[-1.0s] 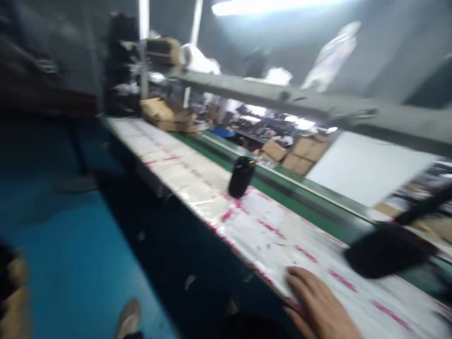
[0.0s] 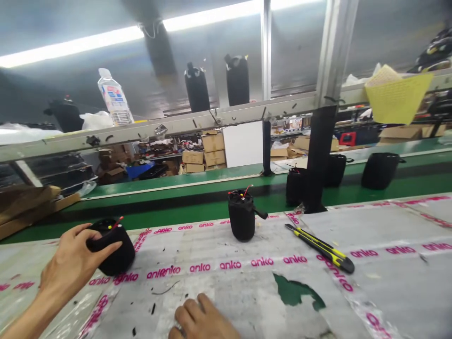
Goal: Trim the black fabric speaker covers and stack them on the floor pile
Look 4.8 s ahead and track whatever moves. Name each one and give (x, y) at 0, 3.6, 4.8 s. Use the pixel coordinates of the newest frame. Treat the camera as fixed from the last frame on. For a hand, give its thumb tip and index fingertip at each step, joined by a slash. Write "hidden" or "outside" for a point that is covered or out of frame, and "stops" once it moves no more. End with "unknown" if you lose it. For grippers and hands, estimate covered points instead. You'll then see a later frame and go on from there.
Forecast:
black fabric-covered speaker: (113, 248) (173, 318) (182, 296)
yellow and black utility knife: (321, 248) (324, 222) (217, 282)
left hand: (119, 235)/(100, 240) (191, 271)/(191, 267) (192, 293)/(182, 255)
right hand: outside/(181, 334) (333, 232)/(326, 221) (223, 294)/(217, 279)

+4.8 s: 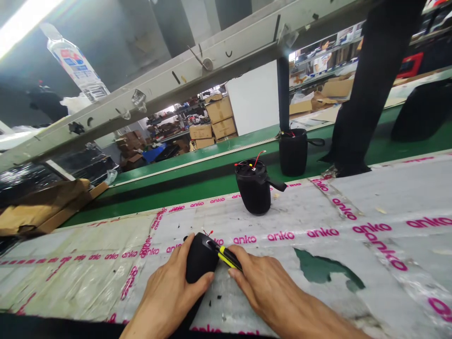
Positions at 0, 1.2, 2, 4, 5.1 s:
black fabric-covered speaker: (200, 266) (203, 265) (199, 263) (155, 217) (155, 217)
black fabric-covered speaker: (254, 187) (254, 187) (254, 187) (237, 215) (235, 279)
yellow and black utility knife: (230, 258) (226, 258) (223, 255) (298, 239) (278, 267)
left hand: (204, 270)/(192, 235) (205, 276)/(193, 235) (204, 272)/(192, 234) (252, 212)/(231, 189) (245, 311)/(225, 249)
right hand: (235, 272)/(228, 256) (249, 278)/(232, 263) (230, 270)/(229, 263) (293, 254)/(284, 239) (278, 277)/(270, 263)

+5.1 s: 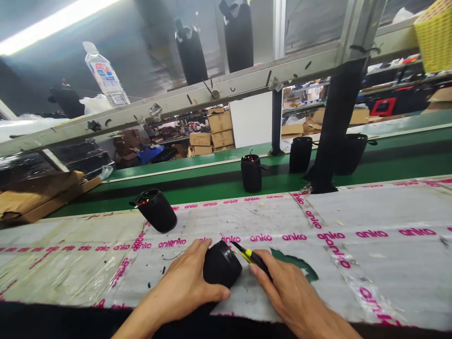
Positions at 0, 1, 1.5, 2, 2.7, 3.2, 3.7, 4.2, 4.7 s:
black fabric-covered speaker: (219, 270) (218, 258) (219, 261) (219, 259) (173, 215) (176, 212) stops
black fabric-covered speaker: (251, 173) (251, 173) (251, 173) (251, 173) (251, 173) (230, 176) (221, 206) (226, 274) (247, 266)
yellow and black utility knife: (254, 260) (240, 260) (242, 261) (238, 258) (252, 242) (232, 165) (248, 181) (266, 250) (257, 274)
left hand: (224, 291)/(213, 244) (218, 273)/(213, 238) (222, 273)/(211, 236) (221, 271)/(210, 237) (182, 209)/(156, 196) (177, 229)/(152, 215) (225, 237)/(212, 212) (235, 276)/(222, 230) (235, 276)/(226, 239)
right hand: (254, 266)/(249, 258) (246, 269)/(245, 269) (246, 272)/(248, 273) (246, 270)/(246, 269) (247, 239)/(248, 248) (234, 171)/(232, 165) (241, 196)/(246, 192) (261, 260)/(262, 261) (261, 284)/(261, 288)

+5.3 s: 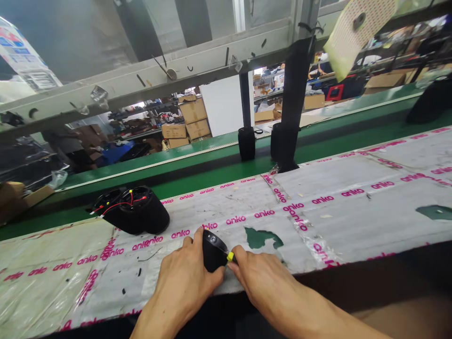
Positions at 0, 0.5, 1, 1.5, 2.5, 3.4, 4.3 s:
black fabric-covered speaker: (213, 252) (213, 247) (216, 248) (216, 249) (216, 243) (215, 255) (215, 252)
yellow and black utility knife: (231, 256) (232, 255) (229, 242) (224, 251) (228, 251) (230, 233) (232, 244)
left hand: (213, 263)/(201, 230) (214, 260)/(201, 231) (210, 254)/(199, 231) (211, 257)/(197, 229) (215, 257)/(197, 232) (206, 254)/(192, 227) (210, 260)/(197, 234)
right hand: (236, 265)/(238, 267) (259, 287)/(244, 278) (227, 253)/(231, 256) (225, 261)/(231, 263) (241, 264)/(235, 260) (225, 236)/(228, 243) (234, 250)/(233, 251)

